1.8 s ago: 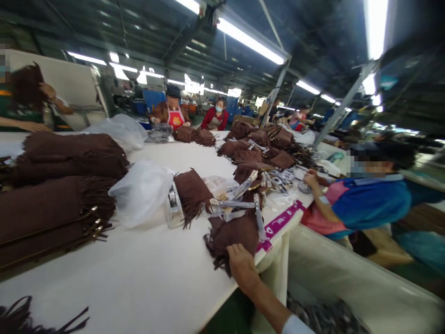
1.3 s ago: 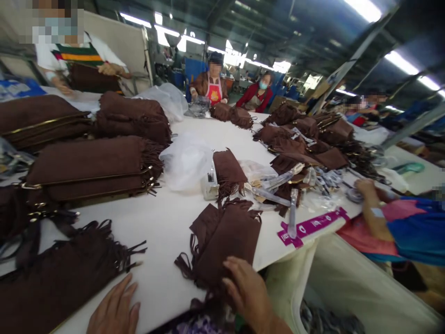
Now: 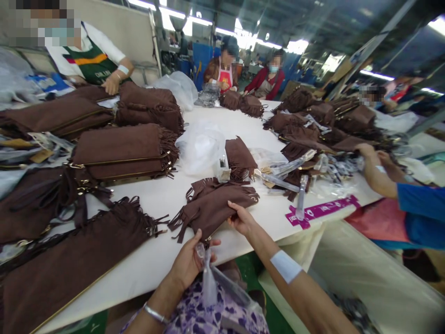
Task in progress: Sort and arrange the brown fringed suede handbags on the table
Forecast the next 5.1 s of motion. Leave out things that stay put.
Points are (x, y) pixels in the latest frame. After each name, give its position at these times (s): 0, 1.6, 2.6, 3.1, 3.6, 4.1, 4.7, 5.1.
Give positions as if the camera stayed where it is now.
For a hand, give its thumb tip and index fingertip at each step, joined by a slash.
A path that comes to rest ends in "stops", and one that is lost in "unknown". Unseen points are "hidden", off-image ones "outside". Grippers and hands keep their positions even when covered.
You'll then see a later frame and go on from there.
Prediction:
brown fringed suede handbag: (59, 113) (59, 113) (59, 113) (47, 111) (54, 98) (20, 93) outside outside
brown fringed suede handbag: (217, 210) (233, 206) hidden hidden hidden hidden hidden hidden
left hand: (203, 230)/(213, 240) (207, 240)/(202, 244) unknown
right hand: (229, 203)/(231, 204) (238, 203)/(242, 201) unknown

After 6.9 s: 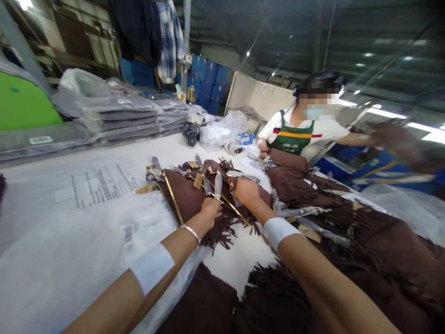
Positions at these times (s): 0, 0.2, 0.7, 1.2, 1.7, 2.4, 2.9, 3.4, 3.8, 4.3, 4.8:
brown fringed suede handbag: (250, 193) (253, 196) (256, 196) (258, 202) (257, 201) (259, 206) (265, 191) (262, 207) (255, 188) (259, 202) (246, 197)
left hand: (222, 200)/(222, 202) (224, 196)/(224, 199) (230, 202)/(229, 196) (226, 200)/(228, 203) (225, 203)/(226, 206) (228, 197)/(227, 197) (232, 193)/(234, 197) (254, 196)/(254, 191) (231, 172)/(232, 172) (211, 199)/(212, 203) (219, 202)/(218, 202)
right hand: (235, 187)/(240, 183) (228, 204)/(232, 187) (236, 192)/(237, 186) (243, 201)/(244, 193) (253, 192)/(253, 191) (241, 195)/(240, 191) (267, 181)/(262, 178) (256, 195)/(253, 188) (259, 186)/(261, 184) (230, 208)/(235, 189) (251, 192)/(252, 194)

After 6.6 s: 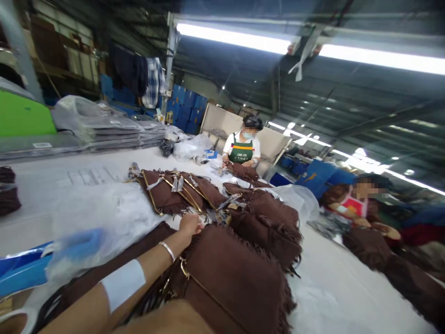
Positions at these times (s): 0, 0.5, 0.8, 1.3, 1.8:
left hand: (200, 216)/(199, 217) outside unknown

